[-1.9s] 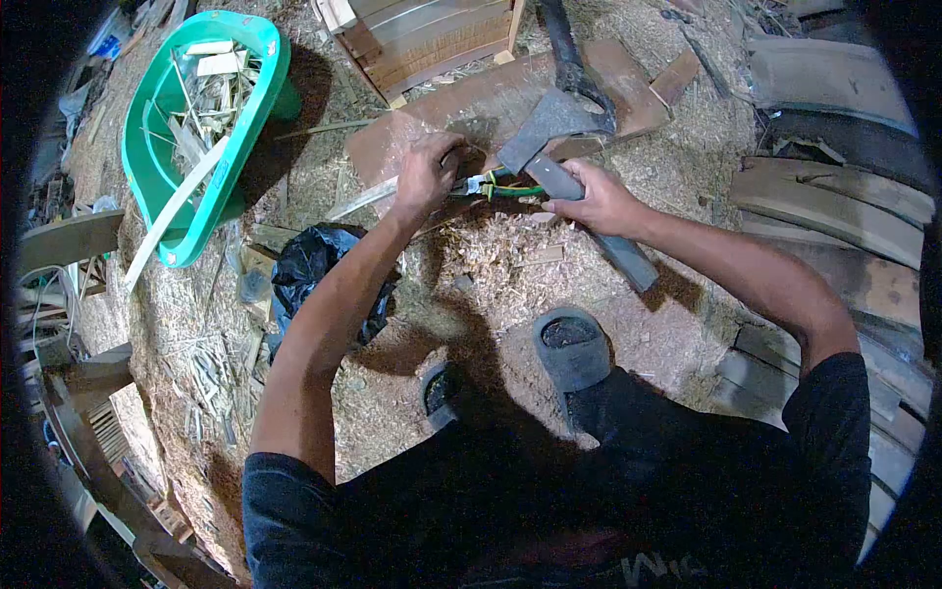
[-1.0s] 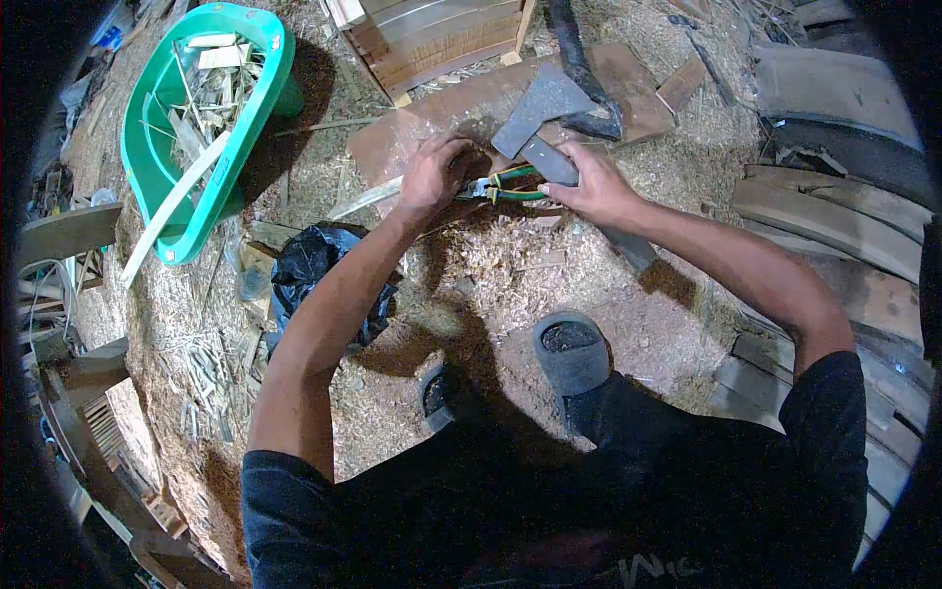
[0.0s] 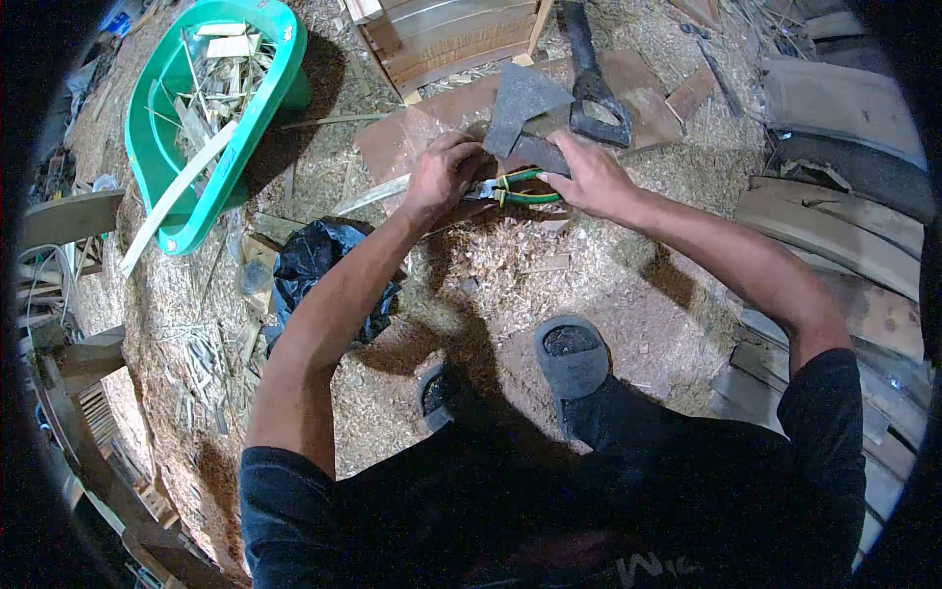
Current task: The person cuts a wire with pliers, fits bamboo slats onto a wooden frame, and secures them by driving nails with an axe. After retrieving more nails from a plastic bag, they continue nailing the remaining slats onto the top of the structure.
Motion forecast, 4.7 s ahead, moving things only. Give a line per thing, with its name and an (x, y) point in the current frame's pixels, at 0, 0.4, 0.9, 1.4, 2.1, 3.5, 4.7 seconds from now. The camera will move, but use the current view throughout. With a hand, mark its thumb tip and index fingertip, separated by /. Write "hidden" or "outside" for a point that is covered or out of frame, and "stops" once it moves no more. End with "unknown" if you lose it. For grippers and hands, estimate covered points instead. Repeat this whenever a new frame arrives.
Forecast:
right hand: (546, 175)/(553, 146) (542, 166)/(538, 132) (555, 162)/(541, 131) (553, 165)/(541, 136) (552, 160)/(536, 134) (554, 164)/(540, 142) (555, 165)/(540, 144)

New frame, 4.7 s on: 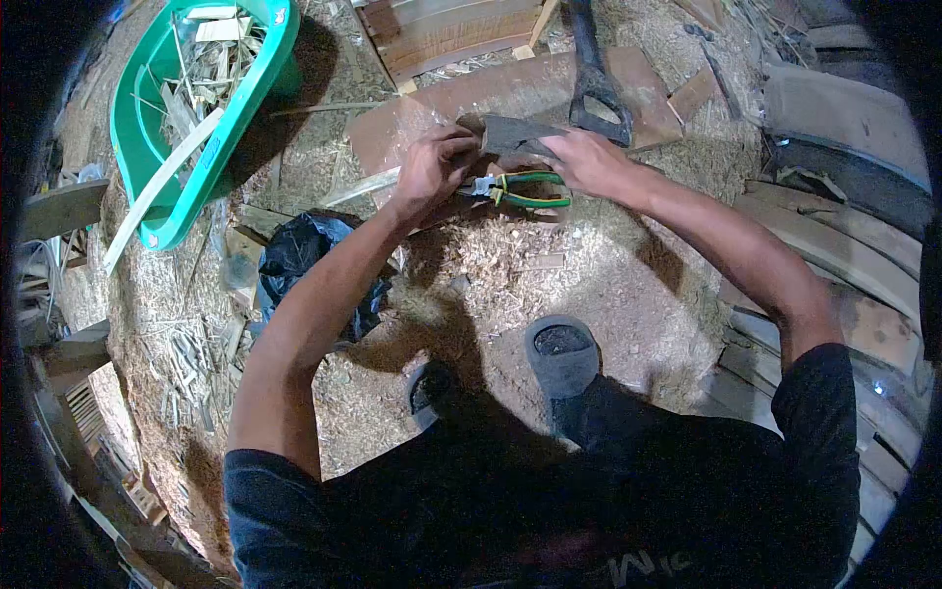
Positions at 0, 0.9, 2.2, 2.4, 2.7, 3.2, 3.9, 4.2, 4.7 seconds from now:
axe with dark handle: (540, 144) (561, 136) (582, 194) stops
pale bamboo slat: (387, 178) (387, 178) (417, 210) (418, 219) (437, 238) (438, 257) (484, 181) (471, 62) outside
wooden box frame with slats: (455, 28) (455, 28) (455, 28) (455, 28) (455, 28) (455, 28) (455, 28) (455, 28) outside
left hand: (473, 159)/(477, 145) (467, 167)/(477, 139) (432, 131)/(452, 146) (433, 125)/(449, 144) (450, 140)/(467, 161) (443, 150)/(463, 176) (457, 160)/(437, 130) (293, 2)/outside outside
right hand: (554, 162)/(540, 140) (570, 153)/(559, 123) (537, 173)/(547, 159) (512, 127)/(498, 123) (497, 143)/(476, 128) (491, 166)/(475, 159) (513, 157)/(492, 213) (577, 156)/(557, 190) outside

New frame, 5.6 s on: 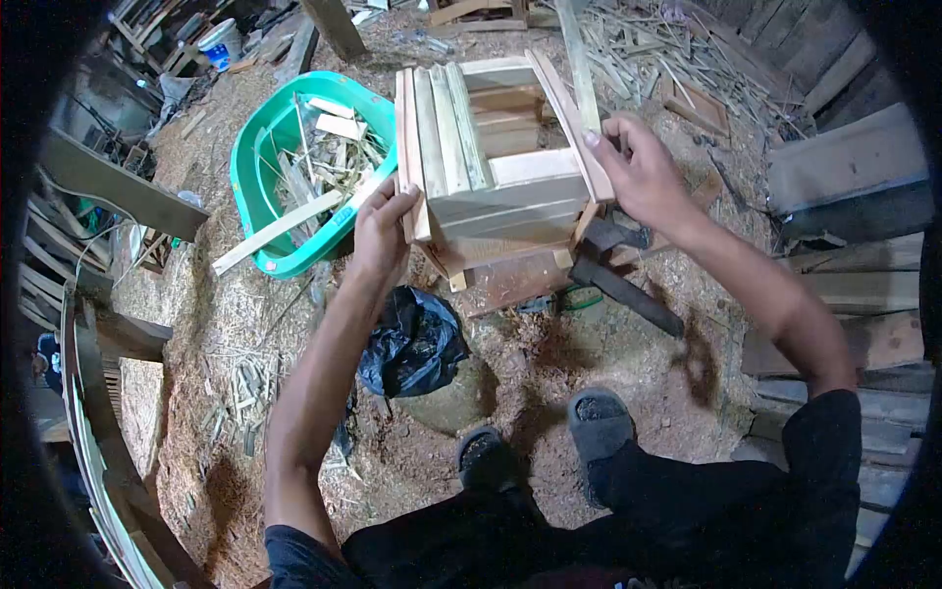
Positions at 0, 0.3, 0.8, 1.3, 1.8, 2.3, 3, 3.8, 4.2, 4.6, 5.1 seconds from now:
pale bamboo slat: (578, 66) (501, 100) (496, 113) (495, 132) (489, 132) (488, 131) (486, 126) (483, 125) (484, 126) (487, 130) (488, 133)
left hand: (411, 187)/(422, 169) (415, 189)/(425, 169) (424, 138)/(446, 146) (422, 163)/(444, 168) (418, 165)/(437, 173) (465, 180)/(452, 150) (504, 198)/(496, 178) (501, 203)/(492, 179) (494, 214)/(493, 176) (490, 217)/(488, 164) (490, 218)/(489, 167)
right hand: (589, 136)/(597, 133) (516, 149)/(536, 171) (523, 130)/(542, 149) (498, 146)/(512, 163) (488, 144)/(496, 158) (486, 144)/(498, 162) (486, 139)/(493, 132) (482, 140)/(486, 123) (486, 145)/(492, 128) stops

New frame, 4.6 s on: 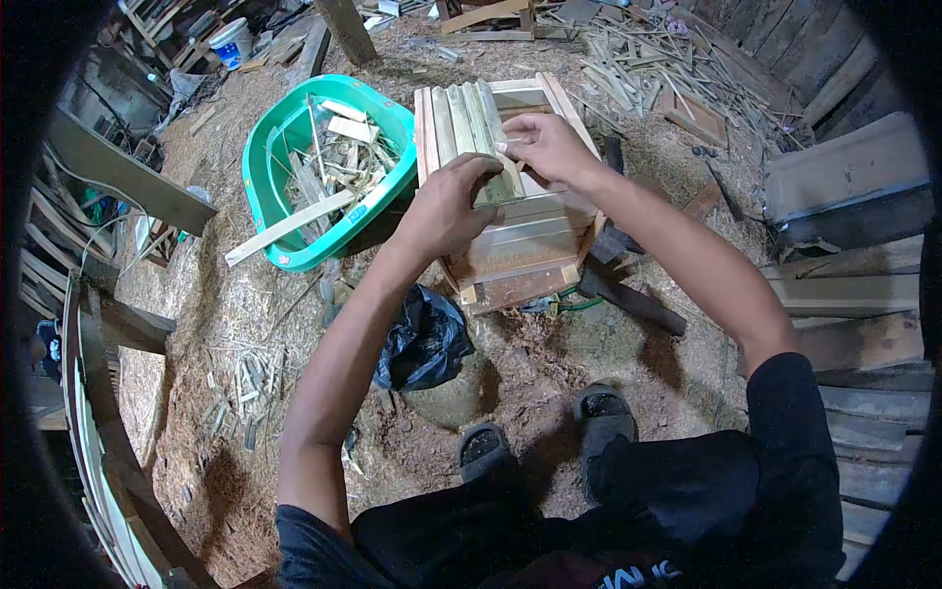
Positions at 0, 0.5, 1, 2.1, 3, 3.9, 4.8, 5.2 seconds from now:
axe with dark handle: (615, 290) (615, 290) (615, 290) (621, 288) (596, 164) (561, 172) (555, 160) (558, 145)
pale bamboo slat: (499, 137) (500, 139) (501, 137) (510, 136) (510, 136) (491, 126) stops
left hand: (501, 216)/(500, 168) (501, 217)/(501, 170) (499, 213)/(503, 170) (594, 304)/(596, 276) (507, 213)/(501, 141) (512, 200)/(507, 151) stops
right hand: (497, 149)/(502, 135) (501, 145)/(506, 132) (504, 142)/(510, 128) (606, 295)/(606, 276) (570, 175)/(579, 156) (565, 190)/(570, 165) (558, 174)/(561, 158) (556, 157)/(553, 133)

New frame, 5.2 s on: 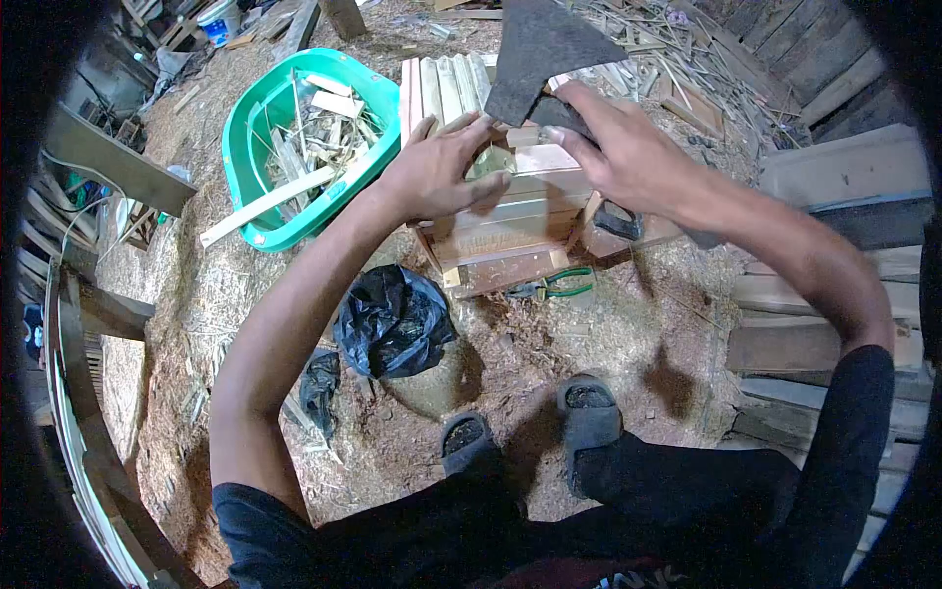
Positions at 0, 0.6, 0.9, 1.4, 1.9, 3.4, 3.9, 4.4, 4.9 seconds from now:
axe with dark handle: (561, 115) (554, 145) (558, 150) (556, 146) (558, 152) (575, 111) (581, 99) stops
pale bamboo slat: (481, 91) (483, 92) (484, 92) (483, 90) (486, 94) (487, 101) (490, 106) stops
left hand: (508, 179)/(495, 129) (505, 178)/(498, 127) (500, 175)/(498, 129) (502, 178)/(500, 132) (499, 199)/(504, 124) (502, 185)/(503, 130) (506, 180)/(495, 126) (503, 180)/(481, 98) (504, 183)/(480, 105)
right hand: (556, 130)/(553, 105) (558, 161)/(550, 127) (559, 161)/(559, 137) (556, 167)/(559, 149) (559, 165)/(561, 141) (565, 128)/(569, 108) (573, 113)/(577, 96) (567, 114)/(571, 89) (558, 114)/(566, 88)

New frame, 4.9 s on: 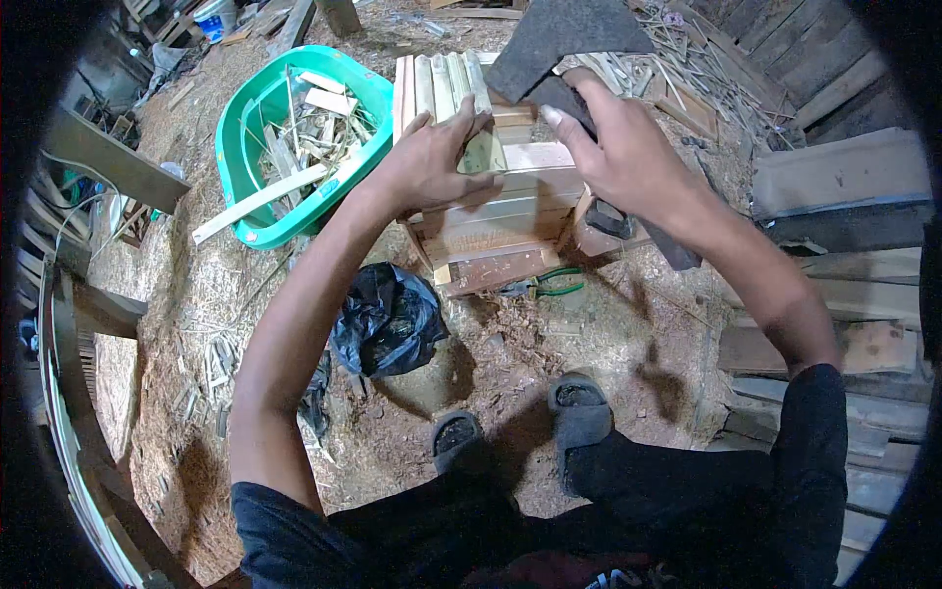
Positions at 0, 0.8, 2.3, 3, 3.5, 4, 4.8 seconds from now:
axe with dark handle: (568, 100) (544, 148) (547, 150) (562, 110) (555, 121) (555, 134) (546, 149)
right hand: (551, 112)/(559, 86) (538, 161)/(542, 141) (549, 171)/(549, 145) (558, 131)/(563, 110) (554, 138)/(562, 124) (551, 158)/(554, 141) (548, 158)/(554, 145)

